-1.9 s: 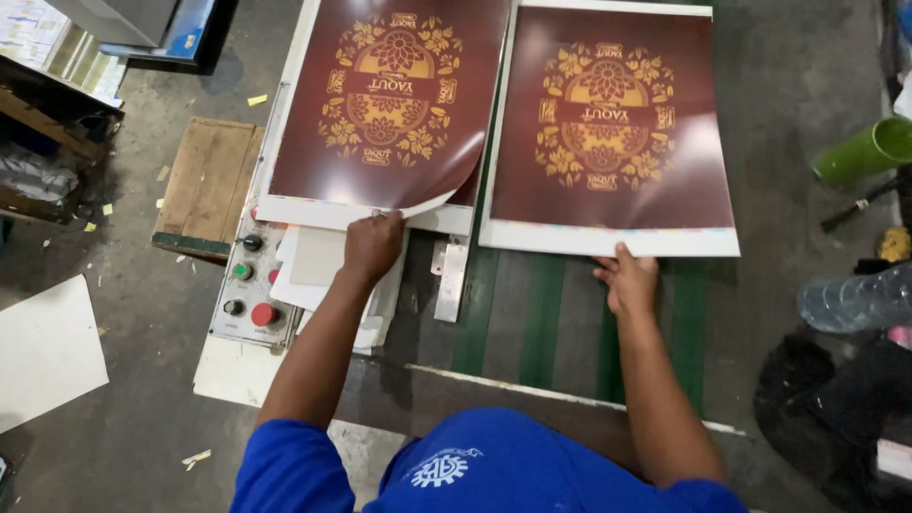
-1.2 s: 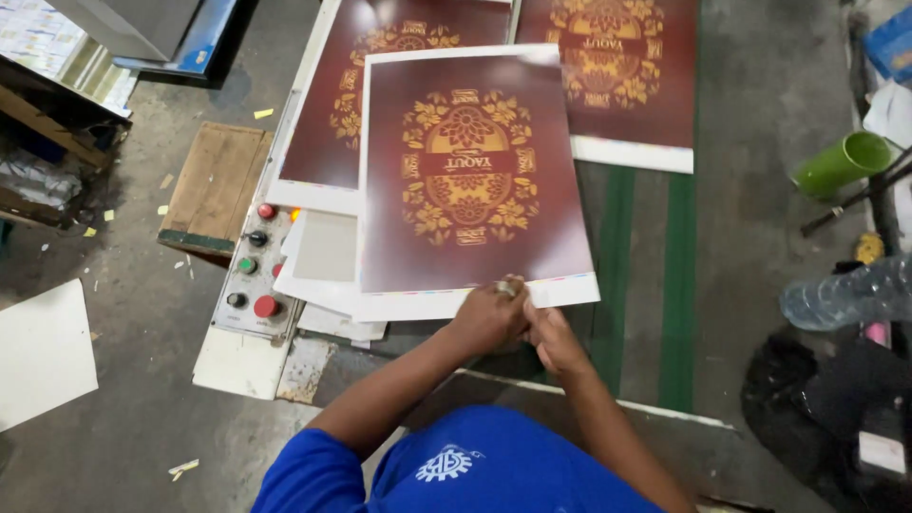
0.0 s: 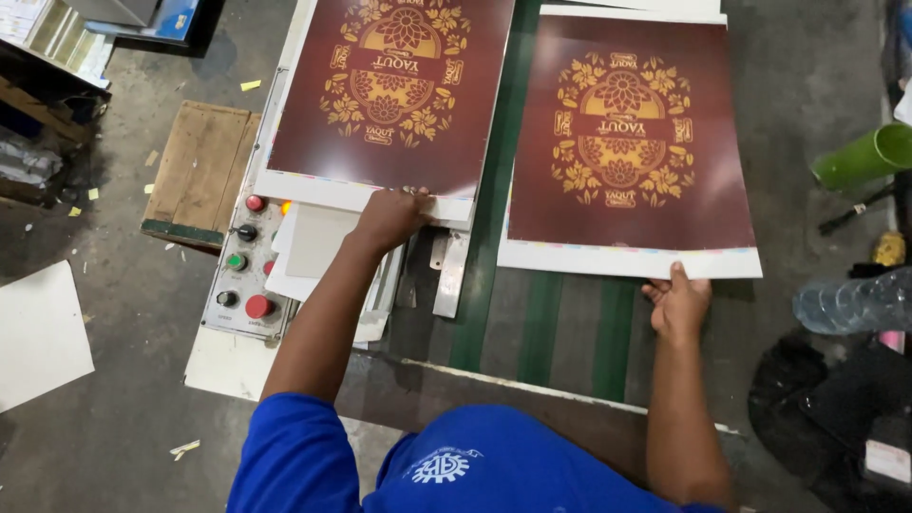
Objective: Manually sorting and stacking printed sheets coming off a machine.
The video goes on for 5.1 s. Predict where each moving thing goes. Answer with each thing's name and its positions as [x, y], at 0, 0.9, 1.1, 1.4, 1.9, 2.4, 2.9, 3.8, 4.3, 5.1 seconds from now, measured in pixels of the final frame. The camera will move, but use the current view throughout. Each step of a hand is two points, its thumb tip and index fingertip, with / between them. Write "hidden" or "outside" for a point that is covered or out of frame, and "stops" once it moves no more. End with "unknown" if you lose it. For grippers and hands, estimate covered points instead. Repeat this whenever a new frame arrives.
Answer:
maroon and gold printed sheet: [623, 135] [634, 40] [608, 25] outside outside hidden hidden hidden hidden hidden
maroon and gold printed sheet: [395, 71] [399, 39] [395, 30] [371, 3] outside [607, 80] [610, 27] [675, 5] hidden hidden
maroon and gold printed sheet: hidden hidden hidden hidden [278, 70] [278, 70] [392, 62] [510, 111] [657, 141] [655, 4]
maroon and gold printed sheet: hidden hidden hidden hidden hidden hidden hidden [350, 73] [350, 73] [402, 76]
left hand: [430, 216]/[428, 200] [418, 201]/[424, 190] [418, 199]/[423, 185] [409, 194]/[416, 176] [472, 200]/[475, 166] [452, 204]/[431, 156] [425, 218]/[422, 188] [572, 271]/[563, 250] [407, 222]/[404, 192] [380, 212]/[384, 200]
right hand: [677, 261]/[675, 254] [676, 182]/[683, 171] [651, 149]/[661, 141] [651, 53]/[658, 51] [524, 215]/[510, 194] [677, 227]/[682, 218] [682, 141]/[680, 138] [529, 258]/[530, 248] [680, 281]/[686, 267] [634, 181]/[624, 182]

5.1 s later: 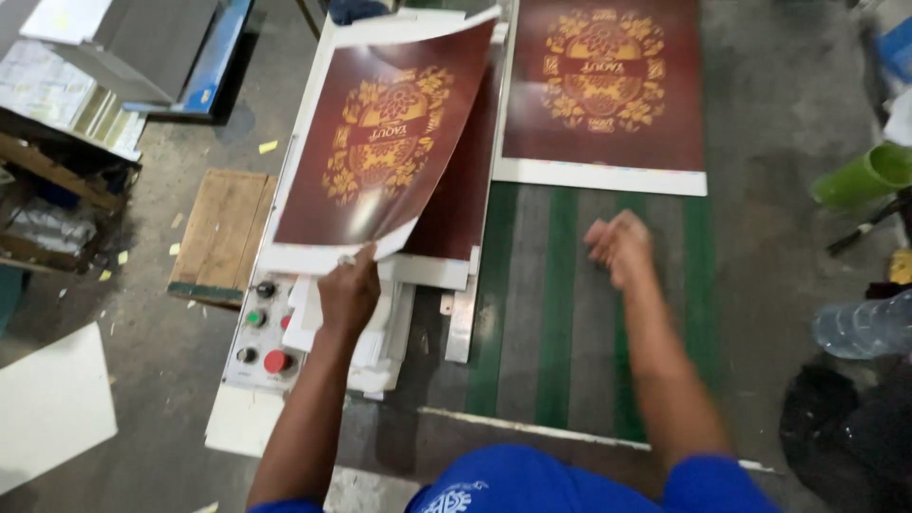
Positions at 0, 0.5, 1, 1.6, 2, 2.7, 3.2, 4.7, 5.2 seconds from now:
maroon and gold printed sheet: [388, 140] [505, 221] [624, 255] [614, 141] [614, 141] hidden hidden hidden hidden
maroon and gold printed sheet: [456, 214] [456, 214] [456, 214] [392, 151] [457, 219] [614, 269] [614, 203] hidden hidden
maroon and gold printed sheet: hidden hidden hidden [470, 238] [470, 238] [399, 167] [404, 183] [624, 325] [599, 255]
left hand: [375, 261]/[378, 249] [512, 324]/[508, 294] [414, 274]/[418, 256] [396, 267]/[402, 251] [522, 345]/[522, 319] [413, 275]/[414, 256] [408, 292]/[411, 273] [448, 269]/[439, 242] [440, 264]/[435, 261]
right hand: [617, 217]/[609, 219] [582, 324]/[581, 311] [677, 364]/[678, 354] [653, 261]/[646, 257] [539, 341]/[528, 321] [700, 425]/[706, 415] [675, 335]/[681, 325] [707, 456]/[713, 444] [671, 357]/[673, 348]

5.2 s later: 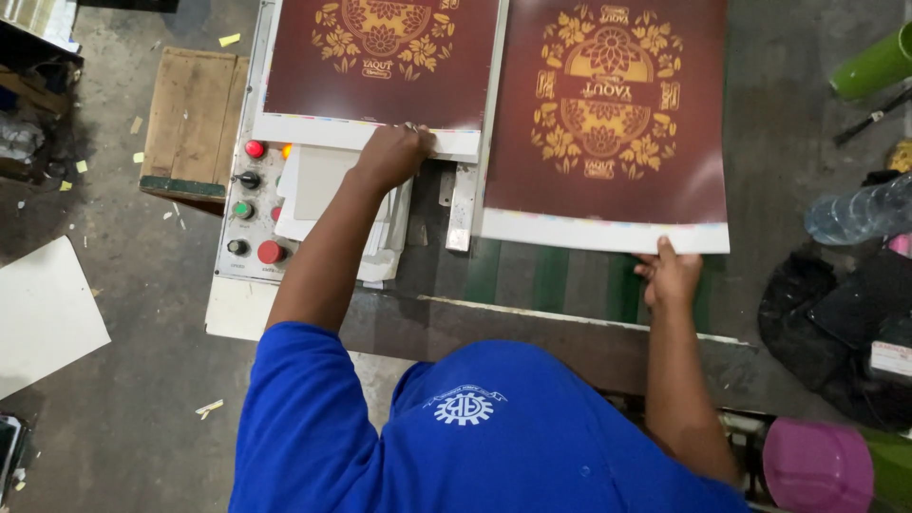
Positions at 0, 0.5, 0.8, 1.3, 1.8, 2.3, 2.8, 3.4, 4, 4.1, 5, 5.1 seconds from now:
maroon and gold printed sheet: [607, 97] [626, 9] [626, 9] [626, 9] hidden hidden hidden hidden hidden hidden hidden hidden
maroon and gold printed sheet: [385, 26] [396, 38] [459, 116] [549, 126] [578, 119] [620, 54] outside outside outside outside hidden hidden
maroon and gold printed sheet: hidden hidden [323, 46] [323, 46] [323, 46] [323, 46] outside outside [633, 120] [640, 129] outside outside
left hand: [432, 147]/[426, 145] [432, 158]/[432, 151] [539, 269]/[532, 257] [421, 186]/[437, 163] [417, 164]/[385, 124] [403, 158]/[389, 141] [388, 147]/[389, 138] [522, 212]/[518, 188] [412, 156]/[366, 121] [406, 161]/[366, 126] [405, 149]/[384, 126] [403, 156]/[389, 135]
right hand: [663, 237]/[666, 230] [632, 236]/[636, 224] [557, 259]/[550, 247] [654, 267]/[654, 257] [680, 268]/[682, 258] [683, 219]/[688, 210] [685, 113]/[687, 103] [537, 213]/[527, 197] [679, 265]/[684, 255] [682, 271]/[687, 262] [647, 153]/[644, 150] [649, 133]/[644, 132]

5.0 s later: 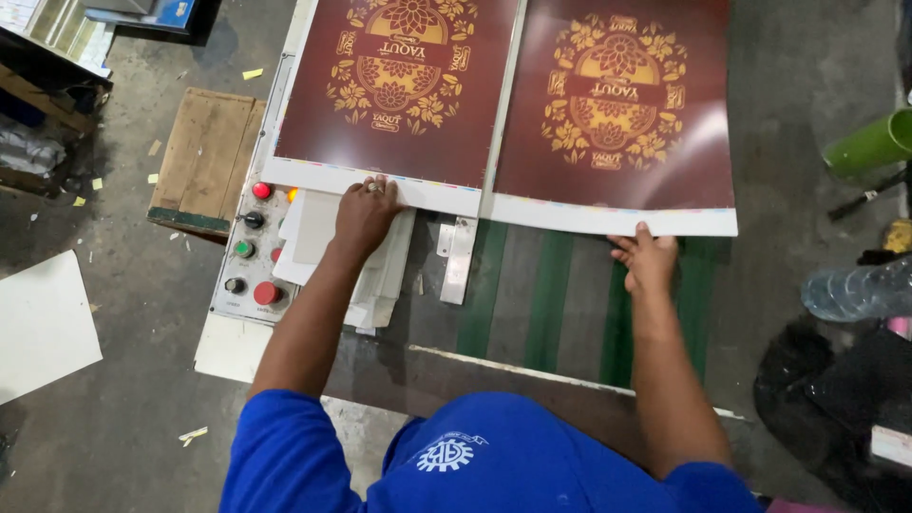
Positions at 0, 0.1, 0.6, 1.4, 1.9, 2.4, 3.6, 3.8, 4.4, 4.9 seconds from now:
maroon and gold printed sheet: [616, 97] [615, 83] outside outside hidden hidden hidden hidden hidden hidden
maroon and gold printed sheet: [402, 57] [402, 57] [403, 38] [478, 59] [649, 83] outside hidden hidden hidden hidden
maroon and gold printed sheet: hidden hidden hidden [326, 23] [326, 23] [410, 32] [633, 120] [659, 128] [637, 17] outside
maroon and gold printed sheet: hidden hidden hidden hidden hidden hidden [428, 69] [402, 66] [412, 50] [436, 38]
left hand: [405, 201]/[386, 178] [402, 208]/[391, 186] [393, 191]/[394, 176] [510, 208]/[519, 180] [433, 200]/[417, 149] [406, 195]/[413, 172] [466, 218]/[448, 170] [425, 225]/[405, 169] [394, 210]/[400, 192] [433, 201]/[437, 175]
right hand: [641, 223]/[639, 219] [644, 204]/[640, 202] [655, 87]/[650, 88] [535, 215]/[519, 208] [695, 206]/[699, 200] [666, 98]/[658, 102] [674, 265]/[685, 251] [707, 273]/[706, 267] [684, 150]/[684, 146] [603, 178]/[600, 165]

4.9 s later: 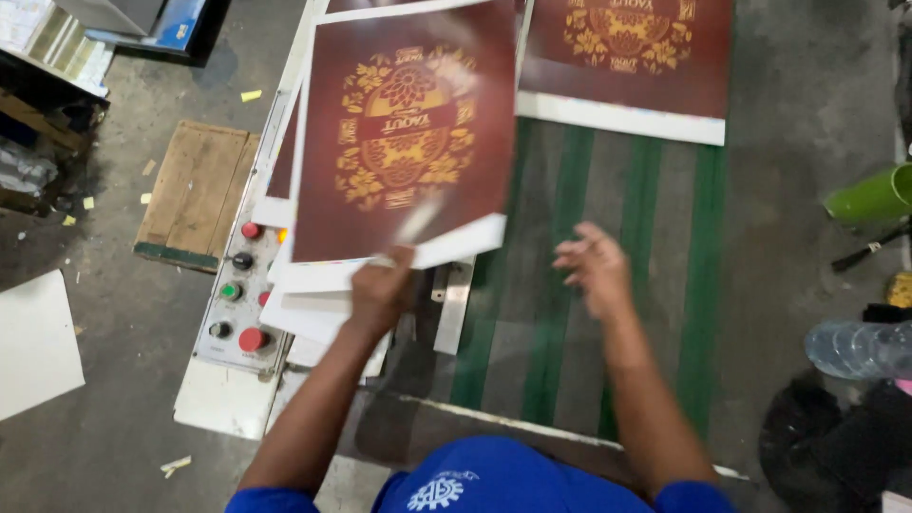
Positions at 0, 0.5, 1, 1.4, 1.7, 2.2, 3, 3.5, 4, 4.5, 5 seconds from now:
maroon and gold printed sheet: [405, 135] [555, 201] [620, 190] [616, 114] [619, 67] outside outside hidden hidden hidden hidden
maroon and gold printed sheet: [285, 157] [285, 157] [285, 157] [285, 157] [399, 95] outside [465, 112] [605, 89] [621, 19] stops
maroon and gold printed sheet: hidden hidden hidden hidden hidden hidden [350, 91] [350, 91] [398, 94] [456, 168] [595, 176]
left hand: [407, 270]/[411, 247] [459, 280]/[446, 234] [403, 258]/[402, 230] [409, 265]/[403, 242] [406, 262]/[405, 243] [389, 230]/[397, 216] [485, 278]/[487, 254] [412, 239]/[410, 211] [407, 234]/[408, 214] [518, 320]/[520, 302] [426, 259]/[413, 212]
right hand: [581, 244]/[579, 228] [633, 331]/[642, 320] [665, 324]/[673, 315] [656, 236]/[659, 230] [660, 186]/[661, 183] [658, 91]/[658, 90] [587, 273]/[592, 261] [675, 224]/[683, 217] [647, 176]/[643, 180] [552, 309]/[539, 300] [674, 314]/[680, 306]

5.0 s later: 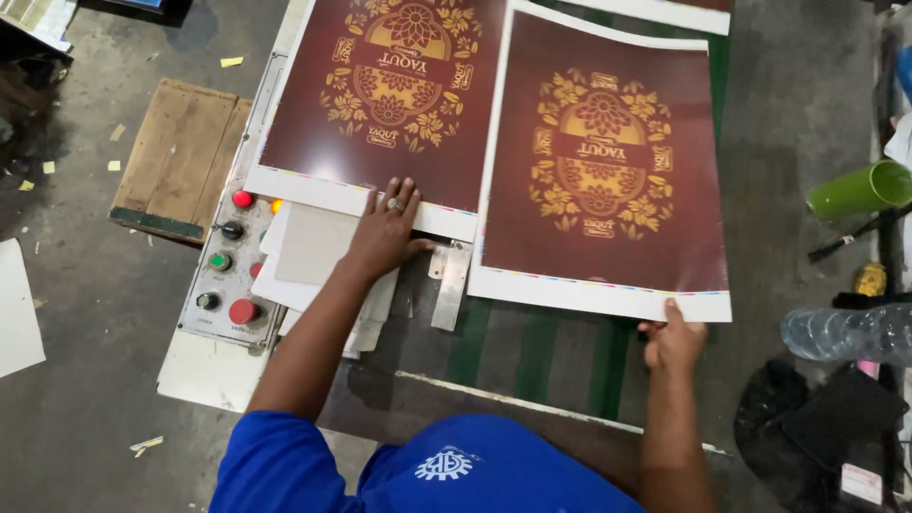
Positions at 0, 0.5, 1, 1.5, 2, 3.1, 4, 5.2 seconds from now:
maroon and gold printed sheet: [603, 160] [613, 104] [642, 14] [642, 14] hidden hidden hidden hidden
maroon and gold printed sheet: [402, 74] [401, 69] [407, 69] [493, 154] [641, 180] [654, 3] hidden hidden
maroon and gold printed sheet: hidden hidden [461, 173] [461, 173] [461, 173] [433, 47] [625, 220] [685, 138]
maroon and gold printed sheet: hidden hidden hidden hidden hidden [479, 157] [479, 157] [492, 223]
left hand: [431, 238]/[419, 189] [415, 235]/[411, 196] [387, 193]/[391, 180] [506, 313]/[508, 281] [433, 238]/[437, 208] [396, 198]/[402, 182] [437, 246]/[422, 196] [528, 376]/[535, 352]
right hand: [669, 299]/[674, 291] [666, 238]/[668, 234] [663, 183]/[674, 177] [556, 290]/[556, 280] [693, 324]/[699, 317] [689, 148]/[695, 153] [684, 355]/[693, 344] [537, 331]/[525, 313]

